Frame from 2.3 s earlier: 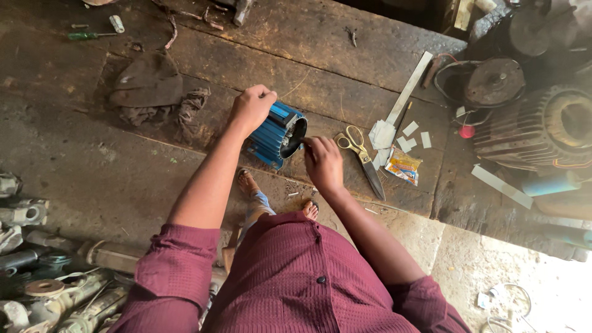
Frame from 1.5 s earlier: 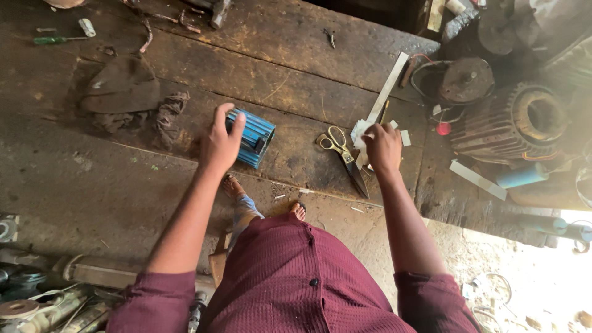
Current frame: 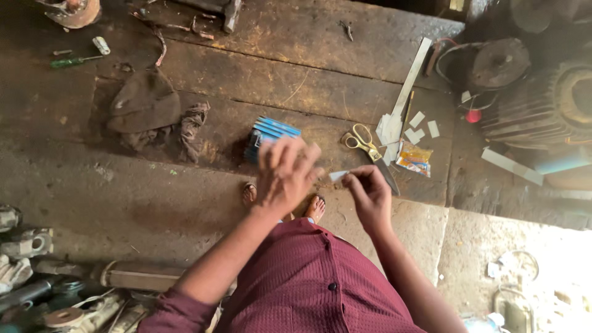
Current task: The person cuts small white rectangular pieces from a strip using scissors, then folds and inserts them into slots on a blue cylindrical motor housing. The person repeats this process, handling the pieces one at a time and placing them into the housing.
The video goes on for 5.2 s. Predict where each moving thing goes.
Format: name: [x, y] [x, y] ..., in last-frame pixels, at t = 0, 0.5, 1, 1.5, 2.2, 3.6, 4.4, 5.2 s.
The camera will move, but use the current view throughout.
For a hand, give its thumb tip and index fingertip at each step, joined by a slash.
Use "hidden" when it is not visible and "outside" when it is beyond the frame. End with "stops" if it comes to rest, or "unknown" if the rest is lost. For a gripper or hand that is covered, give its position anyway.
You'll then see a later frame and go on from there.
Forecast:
blue finned motor housing: [273, 139] [274, 135] [279, 133] [263, 149] [259, 161] stops
brass-handled scissors: [373, 154] [373, 154] [373, 154] [373, 154] [373, 154] [373, 154] [373, 154] [350, 162]
small white insulation piece: [339, 176] [339, 182] [339, 198] [328, 185] [303, 216] [307, 214] [318, 217] hidden
left hand: [323, 169]/[315, 153] [286, 159]/[287, 131] [254, 144]/[238, 120] [273, 158]/[240, 137] [298, 221]/[299, 216] [304, 213]/[304, 211] [309, 223]/[309, 217] [326, 156]/[325, 157]
right hand: [348, 180]/[350, 177] [348, 178]/[350, 176] [348, 197]/[351, 191] [336, 181]/[338, 181] [307, 219]/[307, 215] [312, 220]/[312, 213] [325, 215]/[327, 213] [355, 159]/[357, 153]

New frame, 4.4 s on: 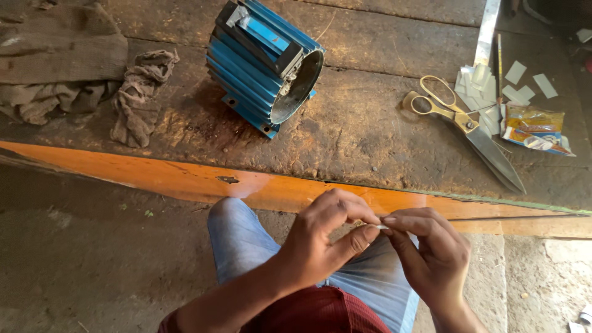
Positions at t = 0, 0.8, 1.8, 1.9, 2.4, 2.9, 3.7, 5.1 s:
brass-handled scissors: [466, 123] [443, 98] [435, 139] [435, 123] [478, 150] [465, 113] [434, 121] [419, 96]
small white insulation piece: [381, 227] hidden [372, 127] [370, 121] [402, 153] [392, 136] [378, 113] [383, 111]
left hand: [373, 235]/[370, 222] [376, 119]/[374, 120] [370, 156]/[372, 146] [378, 147]/[374, 147] [401, 186]/[397, 177] [380, 109]/[382, 103] [360, 149]/[379, 137] [375, 125]/[372, 127]
right hand: [387, 226]/[393, 220] [426, 119]/[432, 106] [410, 135]/[419, 120] [403, 130]/[417, 128] [409, 161]/[408, 151] [404, 143]/[436, 126] [402, 120]/[409, 110] [403, 105]/[417, 97]

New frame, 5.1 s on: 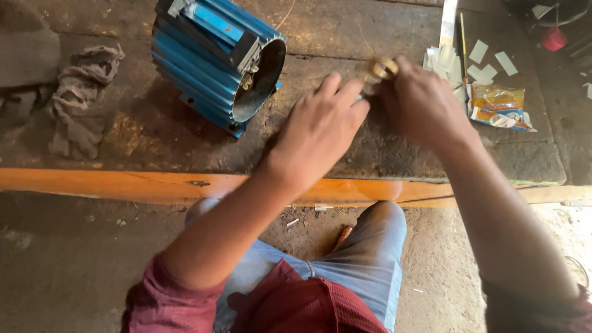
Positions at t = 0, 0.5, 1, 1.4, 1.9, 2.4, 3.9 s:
blue finned motor housing: [218, 63] [218, 63] [218, 63] [270, 80] [284, 96] [283, 98] [276, 86]
brass-handled scissors: [398, 76] [416, 85] stops
small white insulation piece: [361, 95] [342, 140] [317, 143] [311, 101] [329, 107] hidden hidden
left hand: [354, 112]/[350, 114] [335, 145]/[341, 128] [282, 129]/[282, 109] [295, 130]/[220, 69] [315, 147]/[238, 87] [311, 150]/[240, 89] [282, 142]/[232, 51]
right hand: [382, 87]/[396, 77] [338, 150]/[350, 128] [323, 150]/[332, 134] [319, 114]/[324, 99] [323, 120]/[331, 116] [318, 121]/[325, 108] [319, 141]/[305, 105]

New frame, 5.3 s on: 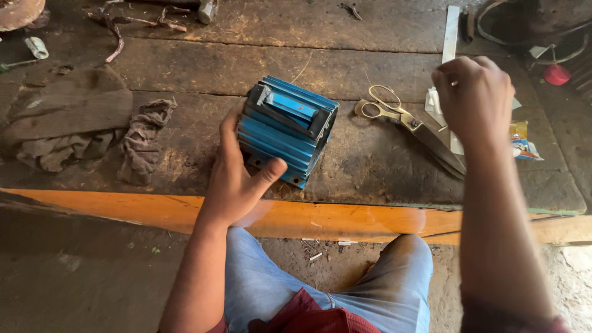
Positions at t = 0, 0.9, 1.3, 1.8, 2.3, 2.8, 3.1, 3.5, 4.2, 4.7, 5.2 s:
small white insulation piece: hidden [450, 115] [363, 228] [359, 225] [367, 235] [365, 226] [367, 230] [370, 220] [359, 234] [371, 234] [405, 172]
left hand: [283, 166]/[241, 105] [258, 180]/[251, 174] [360, 235]/[357, 223] [356, 228]/[353, 219] [356, 234]/[356, 227] [360, 232]/[355, 225] [364, 238]/[359, 227] [359, 228]/[359, 217] [355, 233]/[353, 226] [366, 240]/[362, 231] [400, 176]/[394, 168]
right hand: [436, 76]/[442, 75] [472, 101]/[479, 102] [373, 228]/[381, 220] [369, 237]/[368, 225] [371, 244]/[380, 239] [376, 233]/[378, 225] [373, 236]/[377, 229] [377, 228]/[378, 212] [365, 246]/[368, 237] [380, 241]/[383, 233] [415, 176]/[413, 170]

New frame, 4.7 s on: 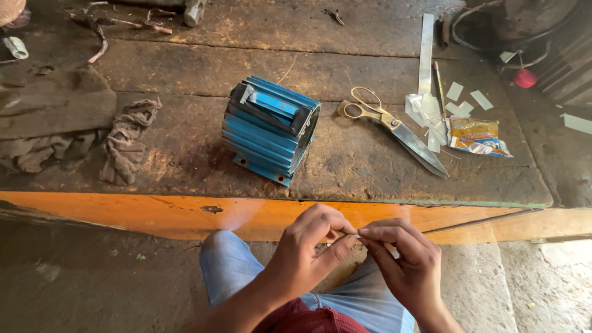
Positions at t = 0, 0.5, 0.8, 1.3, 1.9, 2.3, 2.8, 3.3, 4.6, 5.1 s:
brass-handled scissors: [390, 122] [390, 122] [390, 122] [408, 116] [407, 139] [408, 118] [445, 156] [424, 126] [406, 117] [404, 123]
small white insulation piece: [357, 236] [388, 175] [396, 133] [361, 140] [356, 142] [366, 153] [381, 170] hidden hidden [356, 184]
left hand: [352, 241]/[348, 232] [383, 178]/[377, 171] [385, 142]/[380, 132] [360, 168]/[363, 157] [357, 172]/[361, 157] [365, 160]/[369, 154] [380, 188]/[372, 171] [358, 126]/[358, 127] [366, 157]/[370, 151] [347, 186]/[349, 174]
right hand: [366, 243]/[369, 235] [398, 180]/[397, 174] [396, 144]/[398, 136] [397, 131]/[402, 124] [382, 151]/[394, 143] [388, 134]/[401, 132] [394, 172]/[393, 164] [395, 140]/[412, 128] [392, 127]/[399, 114] [354, 187]/[362, 173]

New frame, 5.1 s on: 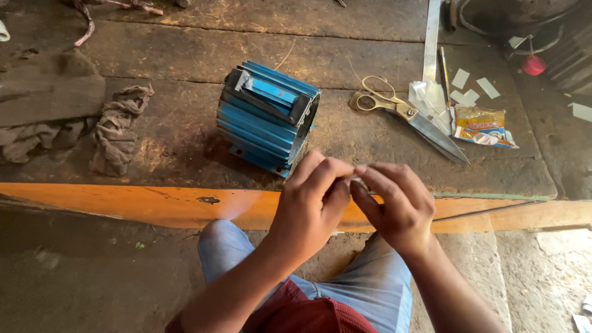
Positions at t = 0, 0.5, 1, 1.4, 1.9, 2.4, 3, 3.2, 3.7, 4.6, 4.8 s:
small white insulation piece: [355, 179] [314, 131] [310, 114] hidden hidden hidden hidden hidden hidden hidden hidden
small white insulation piece: hidden hidden hidden hidden hidden hidden hidden hidden [433, 93] [344, 241] [343, 241]
left hand: [346, 180]/[348, 168] [267, 138]/[259, 124] [280, 110]/[267, 81] [278, 109]/[267, 81] [280, 110]/[267, 82] [249, 114]/[225, 68] [250, 111]/[250, 87] [236, 118]/[232, 73] [199, 108]/[201, 80] [340, 242]/[339, 233] [339, 243]/[336, 233]
right hand: [353, 181]/[362, 167] [318, 140]/[321, 125] [307, 127]/[307, 117] [309, 133]/[309, 112] [308, 128]/[309, 118] [312, 136]/[306, 114] [334, 141]/[327, 124] [414, 90]/[423, 73] [436, 85]/[444, 77] [353, 252]/[353, 240] [347, 257]/[349, 244]

